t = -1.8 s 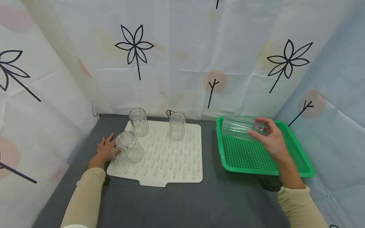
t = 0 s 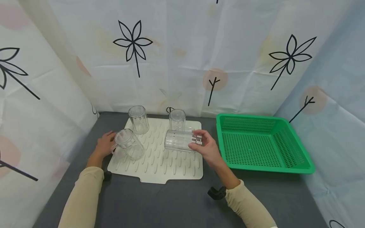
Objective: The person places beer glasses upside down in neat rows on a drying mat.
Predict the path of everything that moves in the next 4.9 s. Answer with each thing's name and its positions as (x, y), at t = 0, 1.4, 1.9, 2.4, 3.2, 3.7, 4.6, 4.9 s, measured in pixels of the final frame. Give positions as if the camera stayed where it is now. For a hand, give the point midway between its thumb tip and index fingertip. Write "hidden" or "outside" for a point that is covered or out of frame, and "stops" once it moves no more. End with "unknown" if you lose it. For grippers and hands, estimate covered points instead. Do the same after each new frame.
clear glass beer mug: (182, 141) (177, 144) (175, 144) (174, 144) (168, 146) (173, 142) stops
left hand: (116, 135) (167, 137) (167, 140) (167, 140) (165, 141) (117, 116) (115, 141) (118, 144)
right hand: (191, 139) (184, 144) (183, 143) (179, 146) (170, 151) (174, 147) stops

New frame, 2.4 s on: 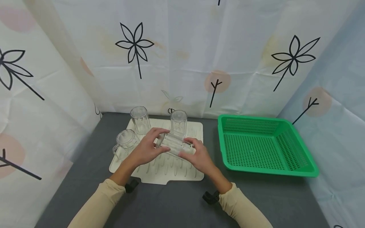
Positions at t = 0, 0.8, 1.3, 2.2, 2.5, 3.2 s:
left hand: (168, 141) (166, 142) (119, 116) (116, 141) (119, 144) (119, 145)
right hand: (180, 147) (171, 151) (175, 148) stops

